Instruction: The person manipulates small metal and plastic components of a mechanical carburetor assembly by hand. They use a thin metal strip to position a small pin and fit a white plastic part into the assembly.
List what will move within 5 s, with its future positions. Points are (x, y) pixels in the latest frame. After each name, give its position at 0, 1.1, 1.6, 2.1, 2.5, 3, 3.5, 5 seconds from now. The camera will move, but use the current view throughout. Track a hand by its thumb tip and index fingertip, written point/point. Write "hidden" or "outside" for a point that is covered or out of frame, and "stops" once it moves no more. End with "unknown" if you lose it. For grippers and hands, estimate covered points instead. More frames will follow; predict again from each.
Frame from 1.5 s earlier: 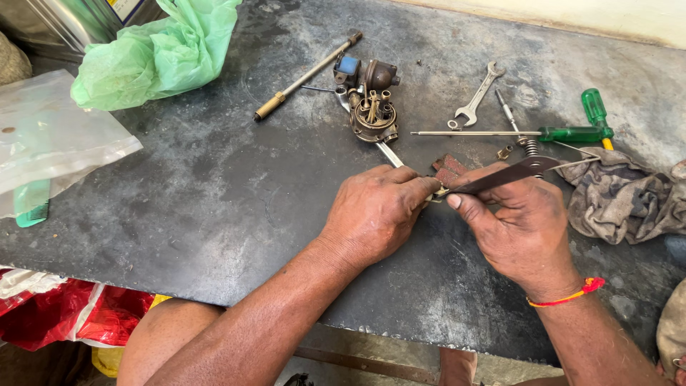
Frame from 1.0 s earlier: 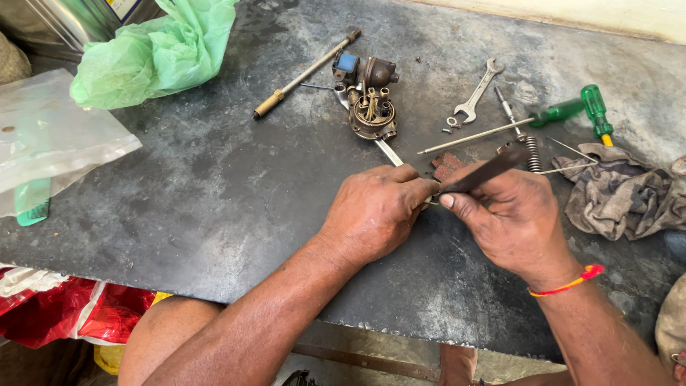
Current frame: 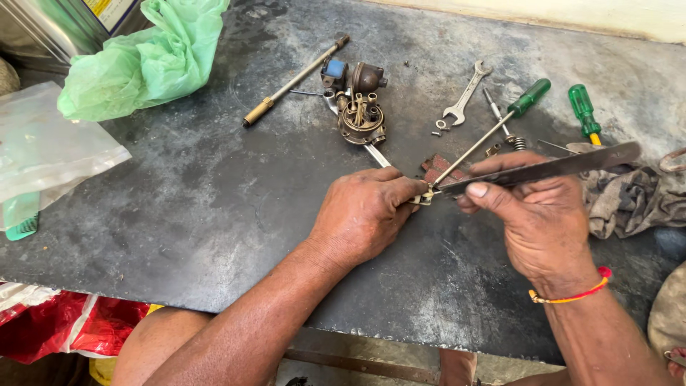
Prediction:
flat metal hacksaw blade strip: (538, 170) (518, 177) (516, 181) (510, 185) (521, 190) (526, 189) (521, 193) (500, 186)
small lever assembly with long bent wire rod: (426, 196) (421, 197) (423, 197) (423, 196) (426, 196) (428, 199) (430, 200) (399, 148)
left hand: (413, 207)/(423, 187) (416, 204)/(423, 187) (412, 205)/(422, 188) (412, 204)/(424, 187) (413, 205)/(424, 188) (411, 206)/(427, 188) (415, 208)/(432, 191) (390, 164)/(394, 131)
right hand: (473, 188)/(475, 171) (462, 193)/(461, 182) (457, 198)/(457, 186) (458, 201)/(455, 188) (464, 209)/(463, 197) (471, 210)/(480, 197) (459, 213)/(467, 207) (472, 215)/(463, 208)

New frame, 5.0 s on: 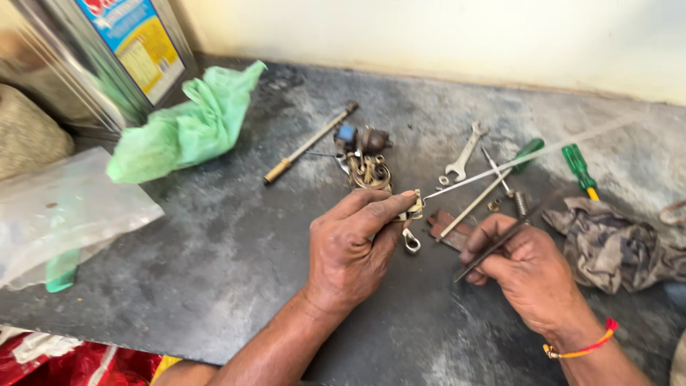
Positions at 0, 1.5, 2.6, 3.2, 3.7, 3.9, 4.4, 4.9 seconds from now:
flat metal hacksaw blade strip: (506, 237) (549, 245) (480, 273) (519, 256) (546, 292) (521, 258) (496, 285) (486, 282)
small lever assembly with long bent wire rod: (414, 206) (431, 224) (424, 223) (436, 236) (442, 260) stops
left hand: (406, 219)/(409, 192) (428, 248)/(430, 216) (421, 243)/(425, 212) (429, 250)/(436, 226) (439, 278)/(451, 253) (435, 278)/(448, 255) (434, 273)/(446, 252) (434, 271)/(435, 251)
right hand: (481, 263)/(473, 257) (479, 251)/(475, 233) (474, 250)/(463, 220) (494, 247)/(496, 224) (524, 255)/(515, 239) (513, 252)/(520, 208) (478, 288)/(484, 267) (474, 286)/(470, 273)

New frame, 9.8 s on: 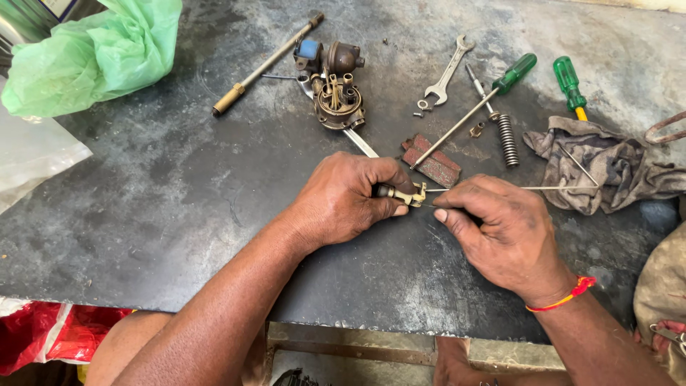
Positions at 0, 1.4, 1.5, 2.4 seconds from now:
flat metal hacksaw blade strip: (463, 213) (443, 202) (440, 204) (436, 204)

